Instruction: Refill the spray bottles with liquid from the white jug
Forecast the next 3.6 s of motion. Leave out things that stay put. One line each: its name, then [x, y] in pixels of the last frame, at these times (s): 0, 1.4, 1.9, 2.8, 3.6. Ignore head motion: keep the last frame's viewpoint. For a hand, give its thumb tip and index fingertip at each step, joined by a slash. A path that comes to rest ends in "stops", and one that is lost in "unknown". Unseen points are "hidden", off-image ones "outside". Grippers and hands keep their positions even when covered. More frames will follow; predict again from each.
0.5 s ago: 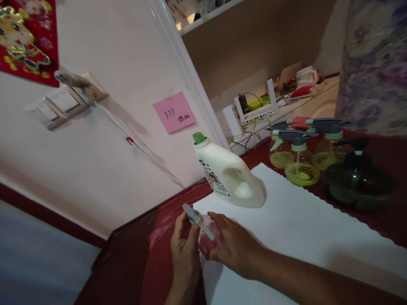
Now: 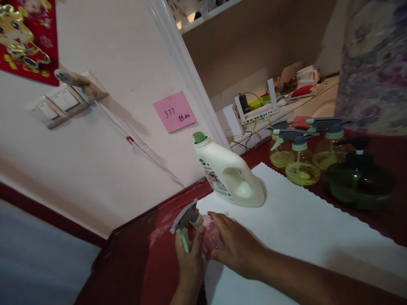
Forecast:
grey and green trigger spray head: [188, 219] [188, 214] [189, 213] [190, 213] [193, 209]
left hand: [202, 223]/[194, 216] [200, 217]/[196, 211] [202, 219]/[192, 215] [185, 222]/[196, 215] [177, 223]/[188, 220]
right hand: [213, 255]/[209, 212] [212, 256]/[208, 213] [214, 254]/[209, 212] [212, 256]/[209, 212] [213, 270]/[208, 215]

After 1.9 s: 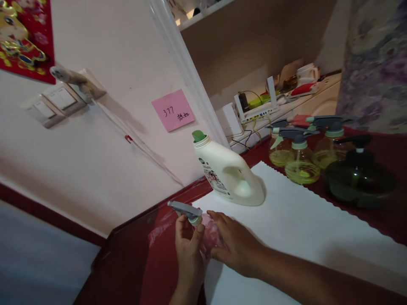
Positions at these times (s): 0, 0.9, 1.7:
left hand: [200, 219]/[191, 214] [183, 221]/[195, 214] [176, 222]/[187, 219]
right hand: [213, 253]/[208, 211] [210, 255]/[208, 211] [212, 269]/[207, 214]

